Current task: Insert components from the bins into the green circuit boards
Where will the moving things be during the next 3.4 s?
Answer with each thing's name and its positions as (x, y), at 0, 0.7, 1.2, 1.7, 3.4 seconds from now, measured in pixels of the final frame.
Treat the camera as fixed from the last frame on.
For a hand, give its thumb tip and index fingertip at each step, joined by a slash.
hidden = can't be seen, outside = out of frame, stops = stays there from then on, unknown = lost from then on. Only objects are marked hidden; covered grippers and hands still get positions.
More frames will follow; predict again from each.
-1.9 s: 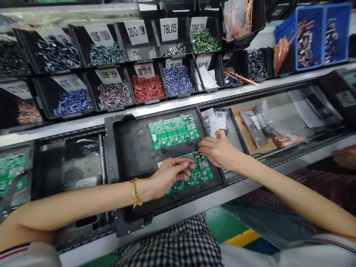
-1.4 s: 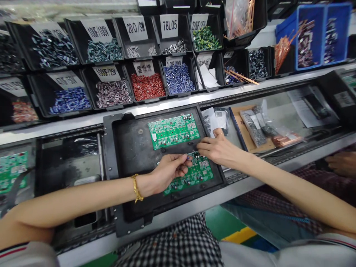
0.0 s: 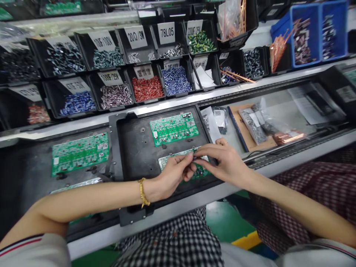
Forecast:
black tray with two green circuit boards: (166, 159) (166, 159) (166, 159) (166, 159) (117, 172)
black tray with two green circuit boards: (64, 178) (64, 178) (64, 178) (64, 178) outside
bunch of small dark capacitors: (192, 159) (200, 207) (208, 250) (202, 224) hidden
left hand: (199, 151)/(195, 167) (214, 241)/(214, 251) (213, 246)/(218, 254) (207, 216)/(212, 231) (37, 188)/(9, 163)
right hand: (198, 159)/(194, 159) (203, 146)/(199, 150) (199, 146)/(196, 149) (202, 155)/(196, 158) (147, 139)/(145, 126)

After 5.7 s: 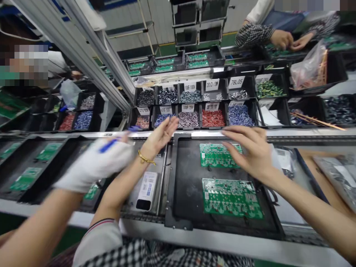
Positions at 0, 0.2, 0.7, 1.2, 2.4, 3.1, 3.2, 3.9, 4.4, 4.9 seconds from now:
bunch of blue capacitors: hidden hidden hidden hidden (168, 115) (202, 145) (209, 160) (215, 178) (215, 176) (219, 179)
left hand: (169, 122)/(178, 122) (188, 128)/(195, 126) (183, 126)/(182, 129) (190, 143)/(189, 144) (171, 111)/(171, 113) (204, 135)/(205, 141) (215, 149)/(215, 159) (219, 169)/(222, 176) (219, 166)/(220, 173) (222, 170)/(229, 172)
right hand: (225, 143)/(220, 133) (196, 131)/(191, 129) (208, 141)/(210, 144) (208, 143)/(209, 146) (221, 178)/(221, 181) (223, 183)/(217, 185) (225, 176)/(221, 177) (220, 159)/(221, 162) (219, 160)/(221, 161) (230, 163)/(228, 167)

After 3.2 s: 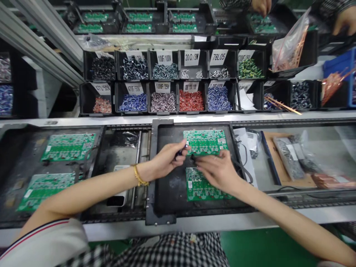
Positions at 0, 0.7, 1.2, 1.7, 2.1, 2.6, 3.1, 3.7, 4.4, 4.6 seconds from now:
bunch of blue capacitors: (184, 151) (190, 168) (190, 166) (194, 169) (197, 166) (198, 165) (208, 169) (204, 171) (200, 238) (199, 234)
left hand: (190, 138)/(190, 149) (194, 158)/(197, 166) (195, 155)/(195, 162) (197, 159)/(204, 160) (201, 158)/(206, 161) (200, 158)/(206, 162) (210, 165)/(219, 164) (209, 164)/(212, 166) (210, 219)/(212, 242) (211, 220)/(213, 234)
right hand: (199, 165)/(196, 166) (196, 146)/(197, 149) (195, 148)/(198, 149) (206, 152)/(203, 155) (213, 145)/(207, 149) (212, 146)/(207, 150) (219, 148)/(218, 152) (224, 146)/(218, 150) (204, 193)/(202, 195) (205, 192)/(203, 195)

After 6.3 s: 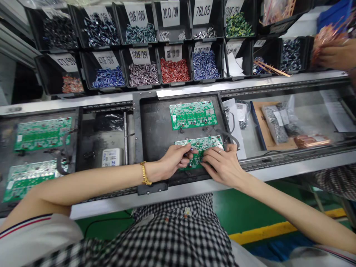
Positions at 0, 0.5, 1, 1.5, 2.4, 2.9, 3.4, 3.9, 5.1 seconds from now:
bunch of teal capacitors: hidden hidden (135, 51) (190, 109) (206, 148) (204, 146) (209, 147) (206, 140) (195, 110)
left hand: (192, 143)/(196, 154) (135, 63)/(125, 46) (130, 38)/(140, 49) (197, 87)/(193, 108) (212, 141)/(212, 151) (207, 138)/(210, 149) (214, 140)/(213, 152) (209, 135)/(211, 145) (198, 102)/(201, 111)
right hand: (204, 161)/(206, 162) (219, 153)/(215, 155) (220, 155)/(217, 159) (218, 157)/(219, 161) (218, 136)/(214, 141) (215, 139)/(214, 141) (220, 136)/(218, 139) (215, 139)/(215, 139) (213, 99)/(204, 104)

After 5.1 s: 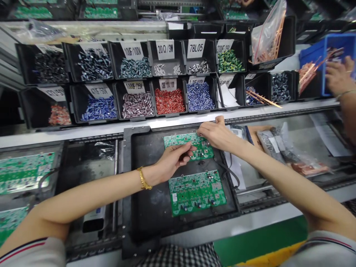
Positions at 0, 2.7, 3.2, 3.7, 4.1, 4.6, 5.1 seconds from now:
bunch of black capacitors: hidden hidden (15, 39) (125, 100) (199, 141) (195, 149) (197, 150)
right hand: (209, 133)/(200, 136) (202, 96)/(200, 101) (200, 96)/(198, 102) (183, 138)/(177, 139) (208, 131)/(205, 133) (207, 131)/(203, 134) (206, 130)/(202, 135)

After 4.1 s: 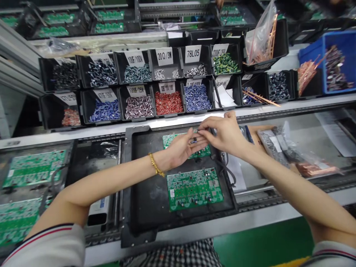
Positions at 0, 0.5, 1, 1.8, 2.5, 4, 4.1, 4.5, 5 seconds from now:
bunch of black capacitors: (194, 139) (191, 146) (193, 147) (198, 175) (198, 178) (195, 175) (196, 173) hidden hidden
left hand: (194, 134)/(202, 135) (194, 143)/(195, 146) (194, 141)/(198, 147) (201, 172)/(203, 173) (199, 172)/(204, 180) (200, 166)/(201, 179) (201, 167)/(200, 182) (119, 76)/(113, 71) (90, 57)/(96, 55)
right hand: (203, 129)/(200, 131) (203, 130)/(200, 133) (203, 129)/(199, 134) (214, 165)/(210, 169) (213, 168)/(214, 175) (212, 168)/(210, 172) (206, 170)/(205, 171) (205, 127)/(203, 130) (203, 128)/(202, 132)

